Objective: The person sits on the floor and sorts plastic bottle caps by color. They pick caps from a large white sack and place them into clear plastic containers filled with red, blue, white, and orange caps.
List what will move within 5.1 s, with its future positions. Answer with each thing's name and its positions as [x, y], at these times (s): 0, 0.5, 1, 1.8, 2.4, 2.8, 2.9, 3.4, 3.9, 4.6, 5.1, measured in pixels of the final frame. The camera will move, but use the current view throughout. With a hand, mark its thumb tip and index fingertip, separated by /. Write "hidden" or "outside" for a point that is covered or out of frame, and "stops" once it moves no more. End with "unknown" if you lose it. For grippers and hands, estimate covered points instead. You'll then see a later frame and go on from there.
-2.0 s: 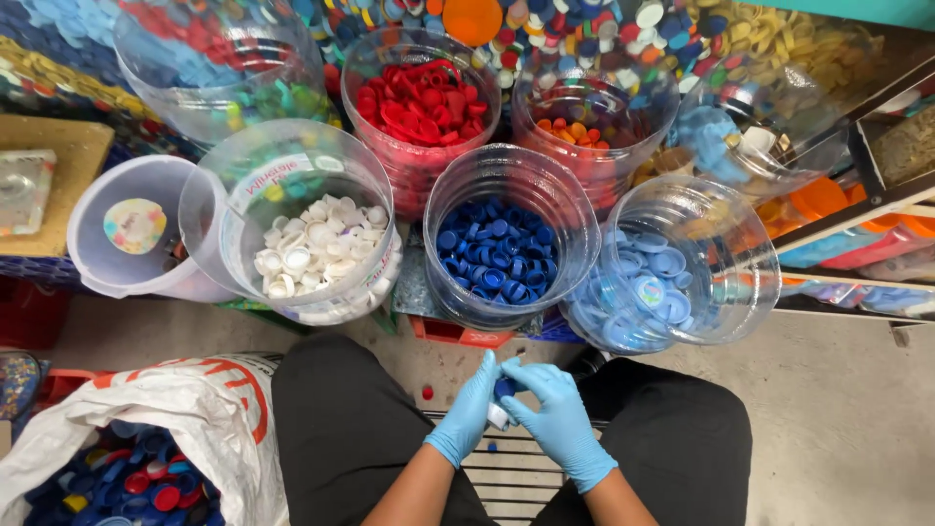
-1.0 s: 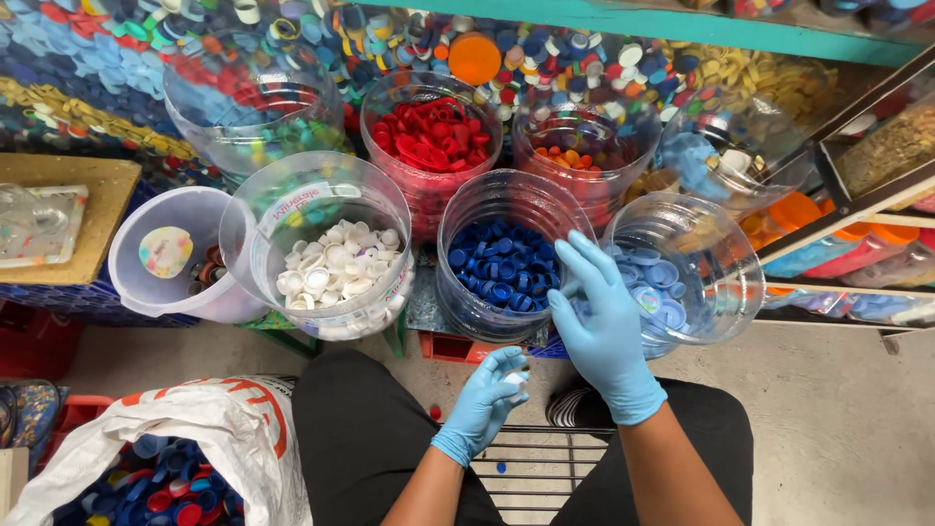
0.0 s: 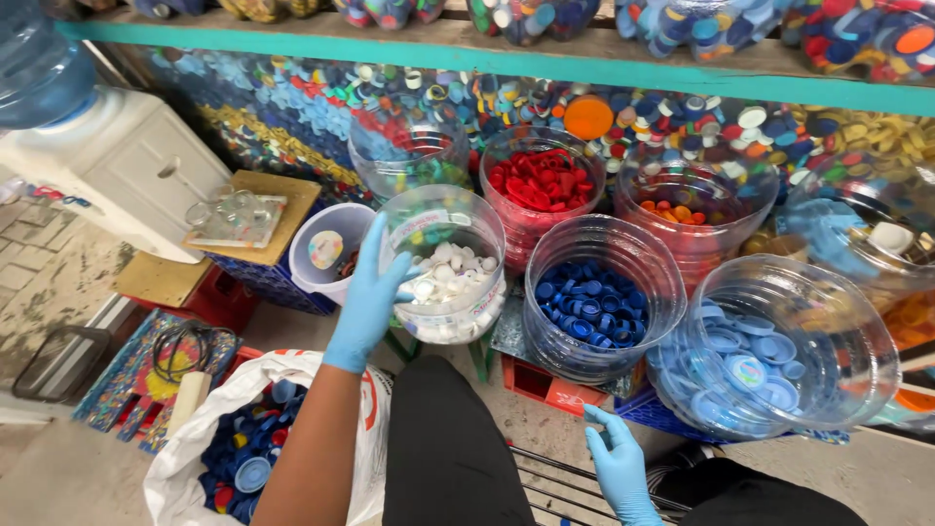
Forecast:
handful of mixed bottle caps: hidden hidden hidden [245, 464] [245, 468] [268, 484] [270, 484] [267, 479] [389, 461] [568, 435] [565, 440]
left hand: [405, 254]/[381, 213] [276, 456]/[272, 448] [324, 478]/[307, 449] [264, 462]/[257, 454] [262, 452]/[260, 457] [264, 447]/[270, 461] [259, 444]/[269, 460] [253, 442]/[264, 460] [301, 402]/[308, 412] [582, 401]/[594, 410] [581, 405]/[593, 415]
right hand: [592, 431]/[587, 407] [583, 428]/[577, 409] [584, 436]/[579, 419] [579, 434]/[570, 421] [587, 439]/[576, 424] [589, 437]/[580, 422] [589, 437]/[580, 421] [588, 434]/[578, 418] [576, 424]/[566, 411] [584, 426]/[592, 393] [582, 423]/[586, 400]

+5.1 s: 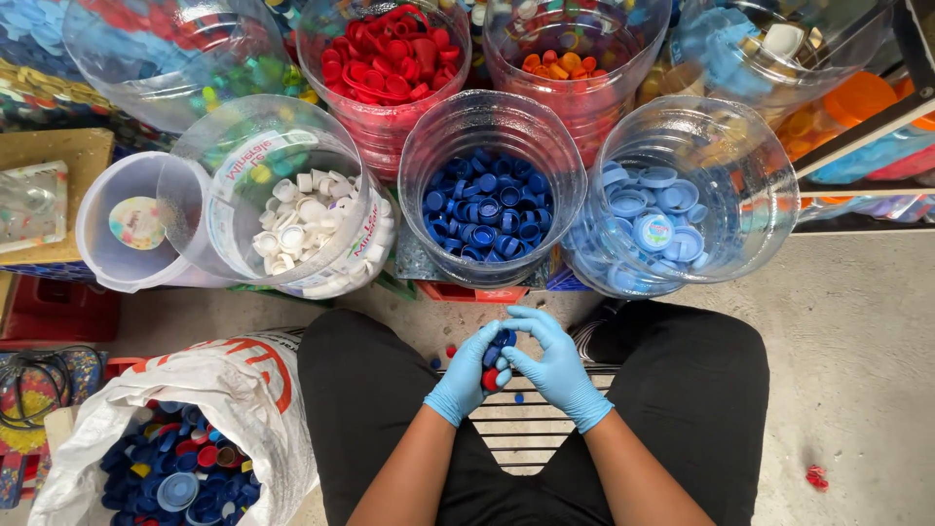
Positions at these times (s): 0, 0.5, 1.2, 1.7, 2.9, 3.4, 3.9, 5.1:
handful of mixed bottle caps: [494, 362] [485, 360] [487, 355] [511, 353] [507, 345] [510, 346] [490, 356] [487, 369]
dark blue bottle cap: [505, 339] [528, 311] hidden hidden hidden hidden hidden hidden
left hand: [502, 323]/[516, 327] [490, 313]/[504, 323] [502, 324]/[488, 351] [523, 358]/[513, 351] [516, 355]/[512, 341] [529, 357]/[516, 309] [485, 304]/[503, 334] [478, 304]/[520, 329]
right hand: [505, 348]/[503, 324] [507, 321]/[517, 294] [580, 266]/[579, 234] [508, 349]/[513, 323] [498, 352]/[499, 340] [503, 339]/[493, 334] [551, 244]/[548, 190] [549, 310]/[569, 290]

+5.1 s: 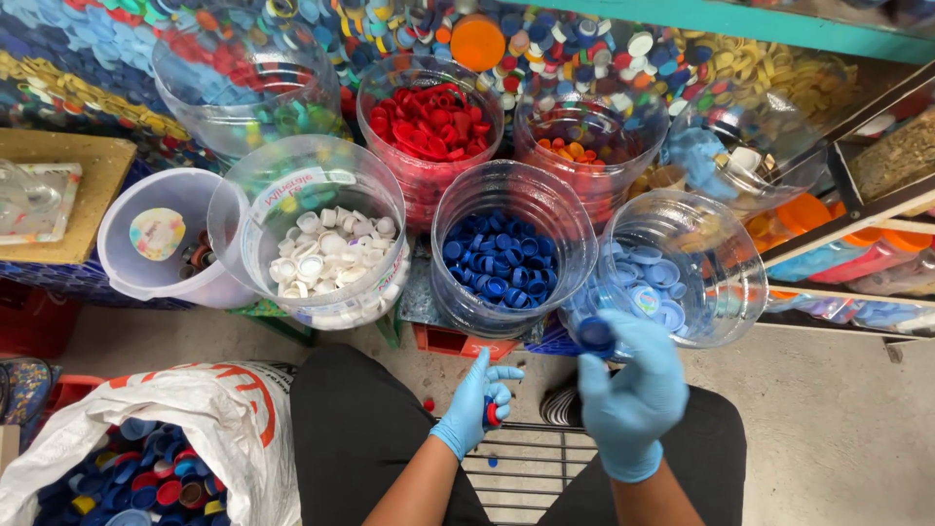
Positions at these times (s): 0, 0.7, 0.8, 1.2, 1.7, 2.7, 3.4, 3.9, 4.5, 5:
handful of mixed bottle caps: [489, 412] [491, 400] [492, 399] [498, 391] [498, 394] [499, 387] [528, 342] hidden hidden hidden
dark blue bottle cap: hidden [611, 263] [524, 212] hidden hidden hidden hidden hidden hidden hidden
red bottle cap: [492, 413] [496, 400] [498, 398] [506, 382] [514, 383] hidden hidden hidden hidden hidden
left hand: [487, 348]/[523, 376] [494, 349]/[515, 363] [503, 359]/[516, 363] [505, 363]/[510, 355] [508, 367]/[514, 363] [499, 361]/[508, 352] [527, 328]/[540, 327] [499, 305]/[496, 248] [525, 223]/[526, 220] [390, 329]/[393, 315]
right hand: [588, 344]/[611, 327] [599, 281]/[630, 232] [553, 253]/[602, 194] [527, 379]/[524, 358] [517, 382]/[515, 375] [550, 292]/[533, 274] [478, 422]/[478, 427] [483, 441]/[471, 421] stops

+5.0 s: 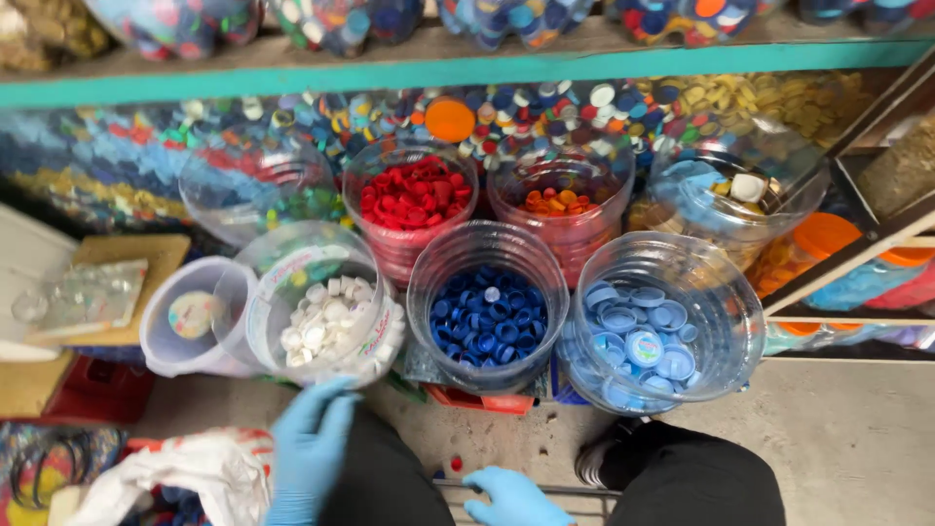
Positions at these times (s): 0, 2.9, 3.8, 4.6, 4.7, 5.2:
handful of mixed bottle caps: hidden outside [489, 462] [482, 470] [481, 472] [487, 464]
left hand: [350, 397]/[354, 383] outside [512, 455]/[497, 465] [491, 417]/[497, 439] [493, 417]/[499, 438] [484, 414]/[500, 436]
right hand: [466, 505]/[461, 481] [519, 463]/[513, 458] [500, 481]/[497, 450] [538, 435]/[518, 427] [537, 428]/[516, 426] [508, 316]/[540, 258]

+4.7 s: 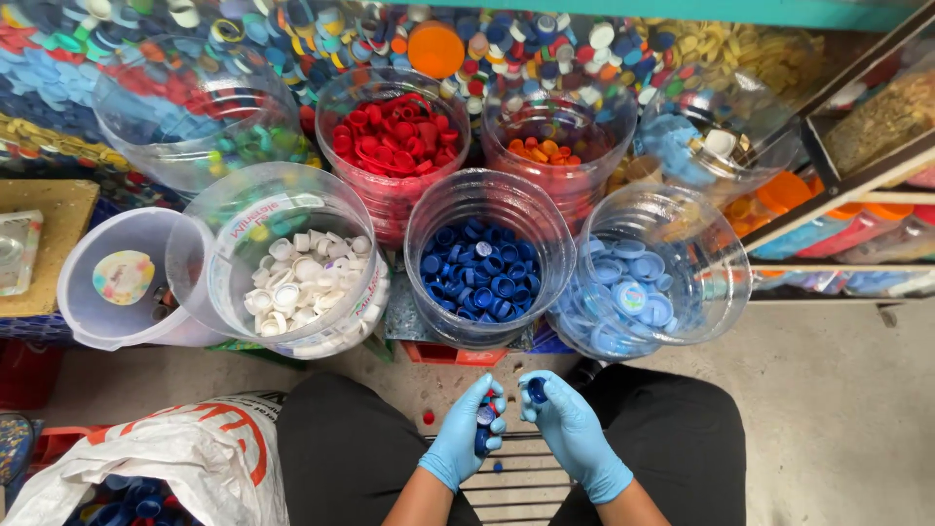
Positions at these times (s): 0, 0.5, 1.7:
left hand: [491, 373]/[499, 393] [483, 370]/[500, 391] [515, 426]/[518, 403]
right hand: [544, 381]/[520, 380] [557, 271]/[599, 208] [505, 424]/[506, 380]

